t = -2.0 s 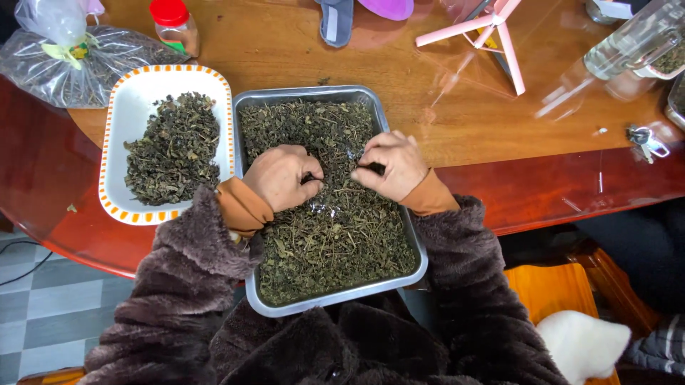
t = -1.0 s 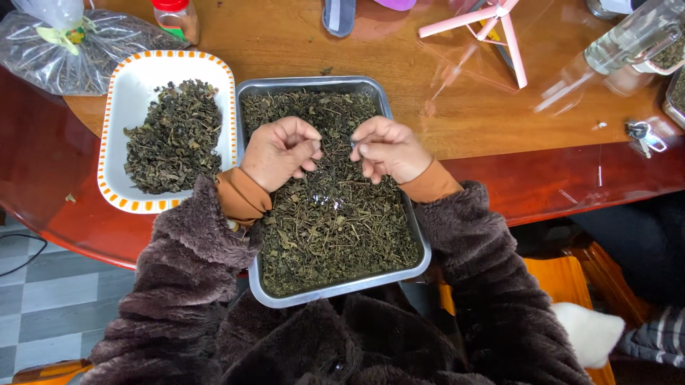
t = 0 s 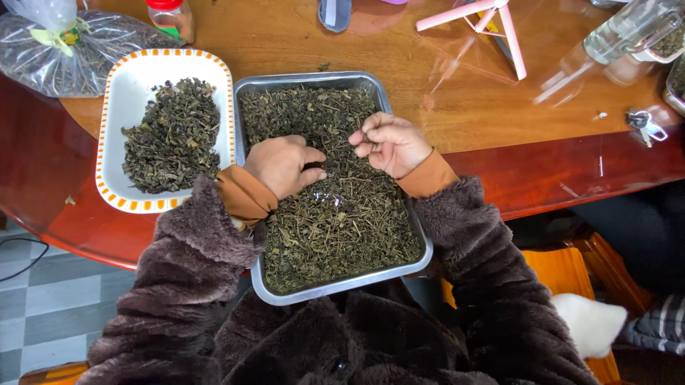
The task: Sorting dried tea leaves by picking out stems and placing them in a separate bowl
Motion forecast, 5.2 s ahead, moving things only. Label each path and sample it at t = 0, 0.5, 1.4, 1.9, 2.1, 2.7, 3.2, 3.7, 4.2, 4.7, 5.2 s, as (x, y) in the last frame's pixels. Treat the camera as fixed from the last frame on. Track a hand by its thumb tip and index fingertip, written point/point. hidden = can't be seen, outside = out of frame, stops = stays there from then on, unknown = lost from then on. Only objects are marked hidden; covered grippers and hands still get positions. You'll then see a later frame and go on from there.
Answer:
small bunch of dried tea leaves and stems: hidden hidden (307, 131) (287, 145) (288, 146) hidden hidden hidden hidden hidden hidden
left hand: (321, 172)/(321, 165) (324, 152)/(325, 156) (303, 133)/(309, 125) (299, 124)/(312, 120) (298, 119)/(311, 121) (321, 142)/(324, 141) (317, 229)/(321, 212) (324, 209)/(327, 210) (321, 200)/(324, 201) (318, 200)/(322, 202) (317, 196)/(320, 199)
right hand: (367, 134)/(365, 130) (346, 168)/(332, 166) (341, 173)/(331, 171) (348, 153)/(344, 146) (341, 175)/(335, 170) (341, 169)/(338, 162) (361, 152)/(354, 144) (356, 158)/(350, 153) (357, 157)/(351, 154) (354, 154)/(347, 158) (341, 181)/(340, 177)

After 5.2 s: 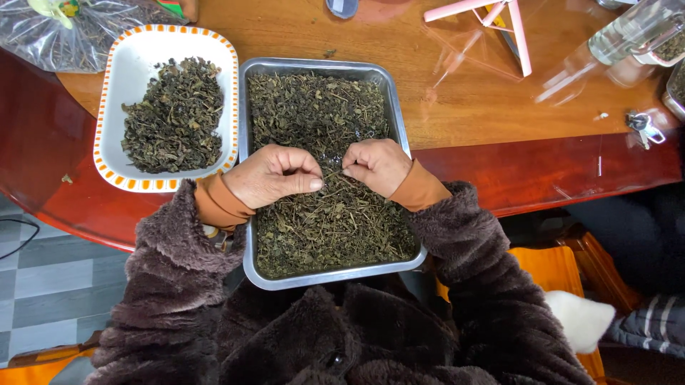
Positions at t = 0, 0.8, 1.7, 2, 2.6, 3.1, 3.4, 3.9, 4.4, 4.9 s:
left hand: (322, 181)/(325, 184) (322, 184)/(328, 183) (306, 142)/(306, 137) (322, 153)/(330, 157) (315, 159)/(321, 154) (313, 154)/(321, 149) (314, 151)/(321, 148) (318, 153)/(319, 143) (316, 159)/(316, 153) (319, 152)/(319, 151)
right hand: (345, 168)/(345, 163) (341, 141)/(334, 138) (351, 120)/(349, 127) (356, 141)/(349, 134) (343, 151)/(338, 153) (338, 152)/(335, 160) (336, 167)/(332, 162) (361, 129)/(358, 135) (343, 144)/(337, 138) (336, 156)/(339, 157)

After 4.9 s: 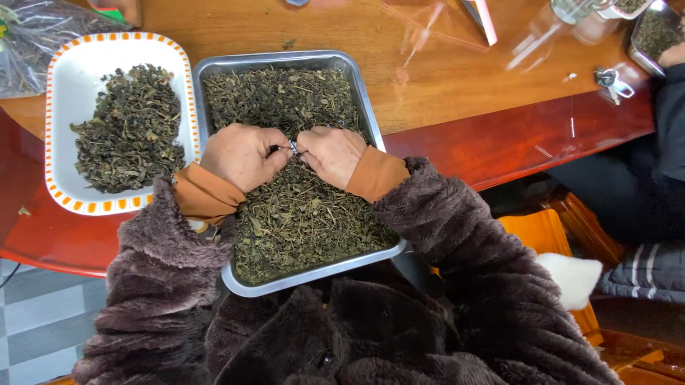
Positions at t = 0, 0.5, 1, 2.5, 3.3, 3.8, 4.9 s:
left hand: (285, 151)/(286, 150) (271, 120)/(278, 127) (260, 120)/(272, 121) (285, 155)/(290, 165) (250, 119)/(255, 112) (285, 152)/(289, 142) (270, 113)/(277, 127)
right hand: (304, 153)/(307, 154) (304, 137)/(304, 140) (323, 119)/(314, 124) (322, 136)/(315, 131) (296, 155)/(302, 160) (318, 124)/(321, 126) (294, 151)/(297, 153)

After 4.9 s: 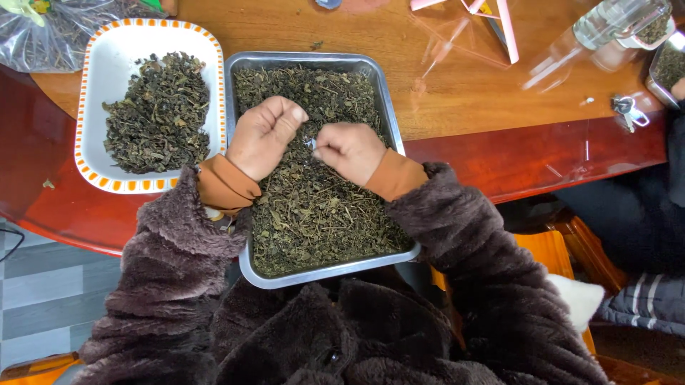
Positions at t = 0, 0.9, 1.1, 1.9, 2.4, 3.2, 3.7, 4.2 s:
small bunch of dried tea leaves and stems: hidden hidden hidden (357, 144) hidden hidden hidden (378, 177)
left hand: (299, 109)/(305, 123) (313, 148)/(320, 143) (318, 158)/(325, 155) (305, 181)/(308, 188) (301, 175)/(309, 171) (301, 200)/(305, 197) stops
right hand: (318, 148)/(320, 151) (318, 166)/(319, 165) (319, 165)/(324, 164) (359, 122)/(347, 125) (334, 162)/(330, 154) (341, 201)/(331, 195) (337, 186)/(333, 188) (370, 154)/(362, 162)

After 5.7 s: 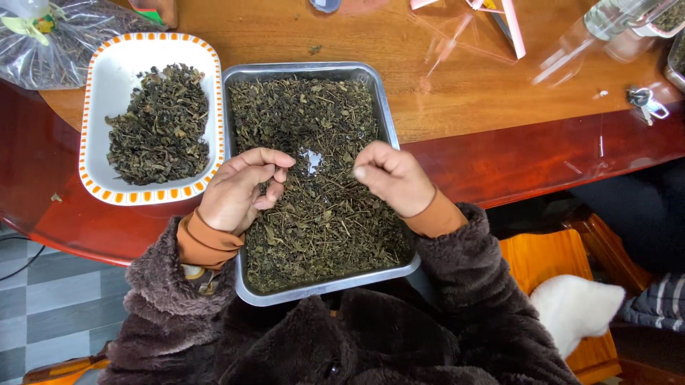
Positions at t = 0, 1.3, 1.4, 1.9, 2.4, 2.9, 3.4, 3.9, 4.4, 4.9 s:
small bunch of dried tea leaves and stems: (262, 187) hidden hidden hidden hidden hidden hidden (265, 205) hidden hidden
left hand: (270, 170)/(291, 163) (285, 183)/(293, 178) (290, 181)/(296, 180) (292, 236)/(299, 235) (296, 229)/(295, 234) (291, 196)/(295, 198) (293, 190)/(292, 190) (296, 207)/(300, 197) (315, 202)/(319, 203) (288, 187)/(292, 189)
right hand: (359, 166)/(353, 167) (331, 194)/(323, 193) (333, 201)/(327, 197) (330, 187)/(331, 192) (348, 180)/(344, 181) (326, 205)/(320, 211) (315, 215)/(316, 219) (323, 196)/(325, 201) (319, 202)/(319, 205) (323, 210)/(314, 205)

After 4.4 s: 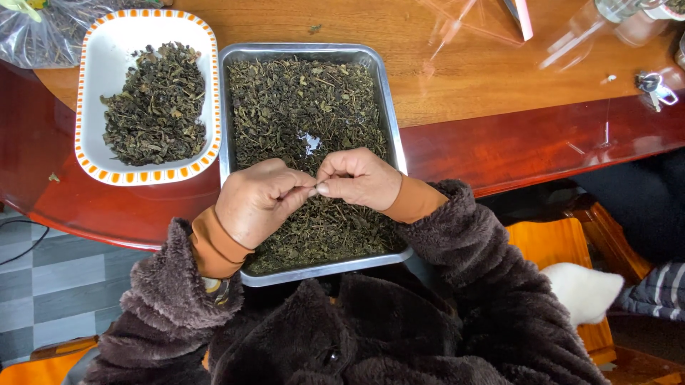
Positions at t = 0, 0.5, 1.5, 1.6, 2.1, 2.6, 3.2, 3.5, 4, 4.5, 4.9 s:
left hand: (312, 184)/(316, 184) (284, 168)/(289, 170) (222, 132)/(241, 139) (231, 117)/(258, 134) (234, 96)/(262, 116) (228, 97)/(256, 115) (259, 143)/(259, 141) (281, 140)/(285, 142) (286, 139)/(295, 123) (293, 152)/(293, 147) (292, 148)/(295, 150)
right hand: (317, 184)/(317, 187) (321, 192)/(312, 187) (322, 164)/(315, 164) (306, 172)/(298, 167) (297, 131)/(294, 133) (309, 130)/(297, 114) (297, 150)/(285, 128) (324, 122)/(315, 122) (323, 126)/(318, 129) (319, 137)/(316, 136) (324, 115)/(315, 116)

